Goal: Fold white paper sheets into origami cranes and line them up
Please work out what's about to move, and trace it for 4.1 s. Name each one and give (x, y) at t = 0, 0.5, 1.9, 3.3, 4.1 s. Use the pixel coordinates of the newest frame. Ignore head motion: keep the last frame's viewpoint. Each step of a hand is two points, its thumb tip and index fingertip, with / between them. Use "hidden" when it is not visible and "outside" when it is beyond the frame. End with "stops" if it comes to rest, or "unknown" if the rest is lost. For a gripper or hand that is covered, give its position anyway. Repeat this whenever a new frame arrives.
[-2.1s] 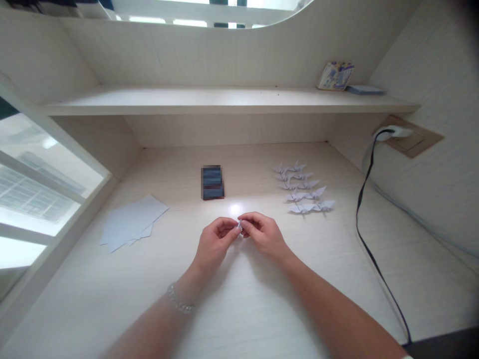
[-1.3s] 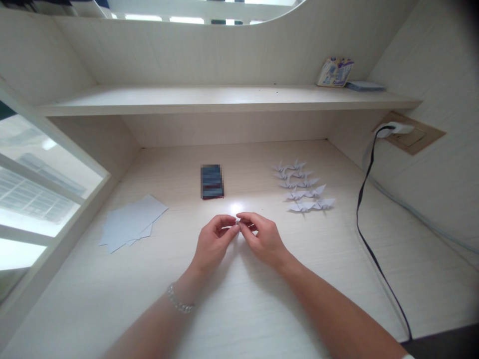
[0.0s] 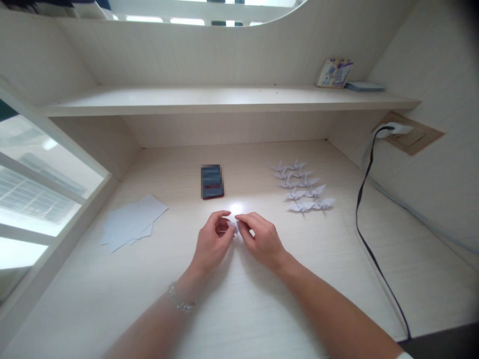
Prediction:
left hand: (235, 226)/(232, 216) (233, 225)/(231, 222) (234, 226)/(233, 224) (232, 221)/(233, 235) (236, 225)/(237, 237)
right hand: (243, 226)/(234, 220) (244, 224)/(236, 220) (242, 225)/(242, 235) stops

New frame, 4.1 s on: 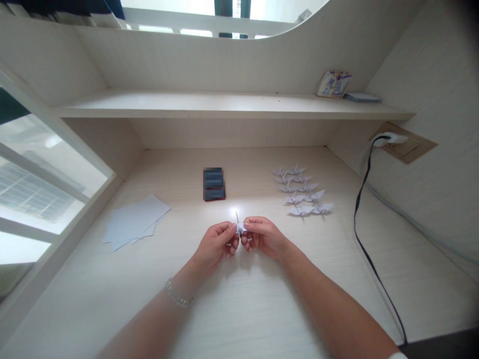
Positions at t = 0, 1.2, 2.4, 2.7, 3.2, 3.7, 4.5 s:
white origami crane: (240, 228) (239, 223) (241, 223) (244, 220) (240, 224) stops
left hand: (238, 226)/(238, 238) (233, 222)/(234, 233) (237, 224)/(238, 234) (233, 222)/(233, 233) (236, 224)/(236, 233) (232, 222)/(230, 233) (231, 222)/(231, 229)
right hand: (244, 226)/(246, 234) (246, 218)/(245, 229) (246, 217)/(247, 224) (251, 214)/(254, 221) (243, 220)/(246, 227) stops

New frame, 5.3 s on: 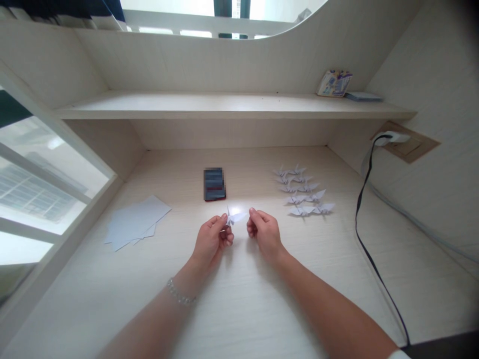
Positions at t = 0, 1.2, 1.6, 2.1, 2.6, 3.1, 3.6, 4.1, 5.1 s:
white origami crane: (231, 219) (248, 210) (250, 195) (261, 173) stops
left hand: (228, 217)/(229, 224) (240, 228)/(239, 234) stops
right hand: (252, 210)/(250, 226) (255, 212)/(254, 213) (256, 196)/(254, 198) (265, 174)/(264, 175) (267, 173)/(266, 174) (266, 174)/(265, 174) (264, 173)/(263, 174) stops

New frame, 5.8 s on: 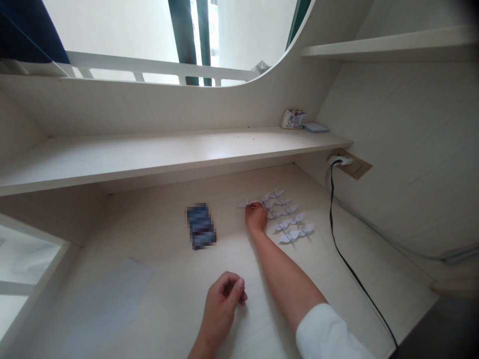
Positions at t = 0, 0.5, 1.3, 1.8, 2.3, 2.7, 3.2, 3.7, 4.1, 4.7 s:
white square paper sheet: (108, 304) (108, 304) (108, 304) (108, 304) (121, 293) (123, 293) (182, 279) (234, 286) (237, 296) (238, 295)
left hand: (243, 282)/(243, 290) (243, 282)/(243, 290) (232, 277)/(232, 277) (156, 317)/(152, 309) (117, 298)/(95, 302) (115, 300)/(91, 296) (168, 297)/(173, 293) (208, 297)/(208, 305) (218, 316)/(213, 307) (223, 318)/(218, 310)
right hand: (251, 207)/(250, 206) (250, 207)/(250, 207) (251, 269)/(248, 270) (249, 303)/(245, 304) (247, 309)/(246, 309) (246, 303)/(245, 300) (246, 289)/(246, 287) (251, 272)/(249, 276) (252, 276)/(247, 277) (256, 280)/(250, 268)

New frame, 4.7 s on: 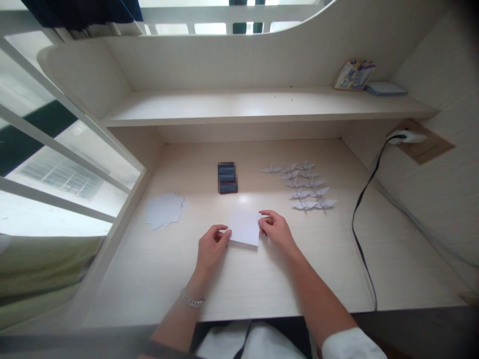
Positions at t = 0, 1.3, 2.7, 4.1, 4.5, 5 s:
white square paper sheet: (245, 227) (246, 235) (247, 238) (248, 231) stops
left hand: (231, 233)/(229, 230) (235, 245)/(242, 233) (239, 246)/(238, 232) (238, 229)/(233, 223) stops
right hand: (261, 221)/(258, 214) (260, 249)/(251, 237) (263, 246)/(251, 237) (260, 229)/(263, 225) (260, 229)/(262, 228) (260, 229)/(262, 229)

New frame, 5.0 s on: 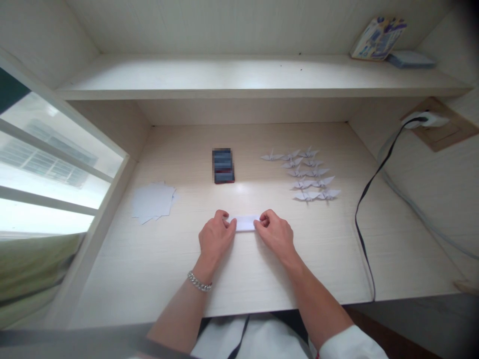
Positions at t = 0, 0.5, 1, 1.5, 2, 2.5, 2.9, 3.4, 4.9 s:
left hand: (234, 220)/(228, 218) (234, 221)/(228, 218) (234, 221)/(228, 219) (234, 221)/(228, 218) (234, 221)/(227, 218) (234, 221)/(231, 222) (235, 222)/(232, 223) (238, 226)/(233, 223) (239, 234)/(232, 224)
right hand: (259, 222)/(261, 222) (259, 222)/(261, 223) (259, 222)/(261, 222) (260, 221)/(263, 223) (259, 222)/(263, 224) (259, 222)/(261, 222) (256, 227)/(246, 221) (244, 238)/(241, 225) (251, 244)/(249, 231)

